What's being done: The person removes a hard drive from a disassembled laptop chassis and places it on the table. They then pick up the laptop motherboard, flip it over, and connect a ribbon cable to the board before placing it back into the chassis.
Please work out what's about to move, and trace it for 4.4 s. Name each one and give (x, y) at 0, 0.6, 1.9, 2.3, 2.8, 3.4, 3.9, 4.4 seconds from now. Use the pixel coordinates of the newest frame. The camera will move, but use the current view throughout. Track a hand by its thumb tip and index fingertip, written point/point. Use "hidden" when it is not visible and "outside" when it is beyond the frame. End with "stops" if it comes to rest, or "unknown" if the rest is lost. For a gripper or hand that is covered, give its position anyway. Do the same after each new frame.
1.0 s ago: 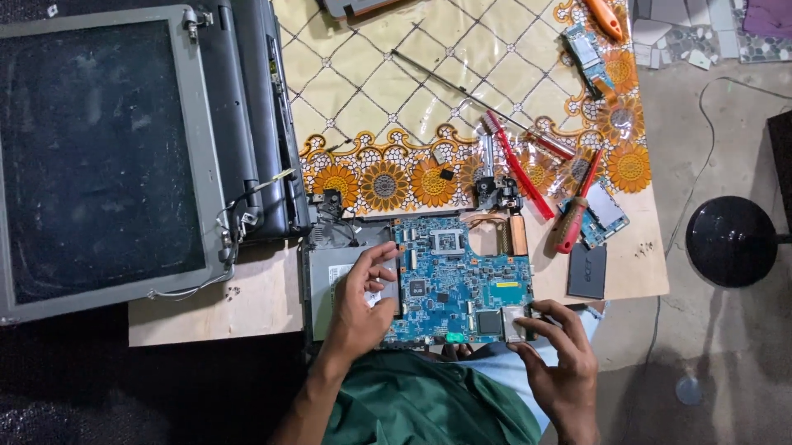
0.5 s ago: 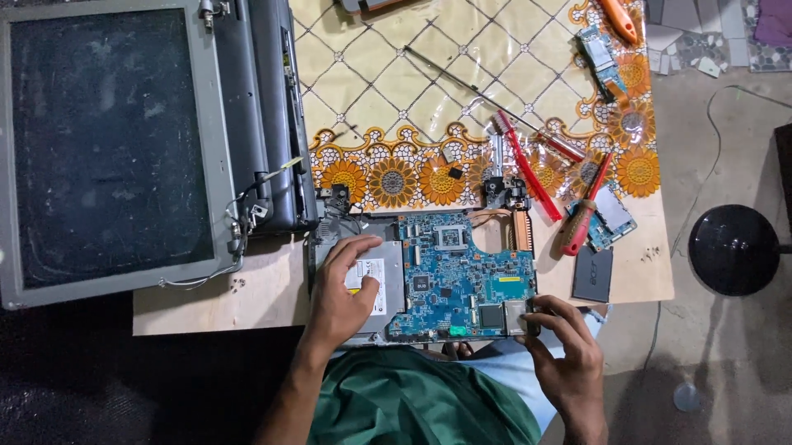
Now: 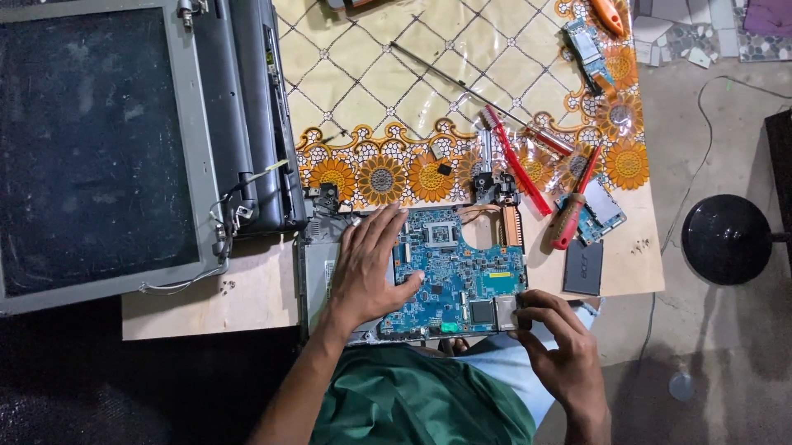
left hand: (421, 274)/(404, 211) (420, 273)/(401, 210) (408, 251)/(388, 209) (397, 268)/(378, 240) (401, 263)/(382, 238) (403, 262)/(383, 230) (385, 258)/(396, 196) (370, 254)/(394, 202)
right hand: (517, 334)/(516, 311) (506, 331)/(518, 301) (509, 326)/(513, 297) (511, 336)/(521, 303) (502, 332)/(520, 297) (512, 328)/(525, 302) (507, 329)/(524, 295) (505, 328)/(523, 296)

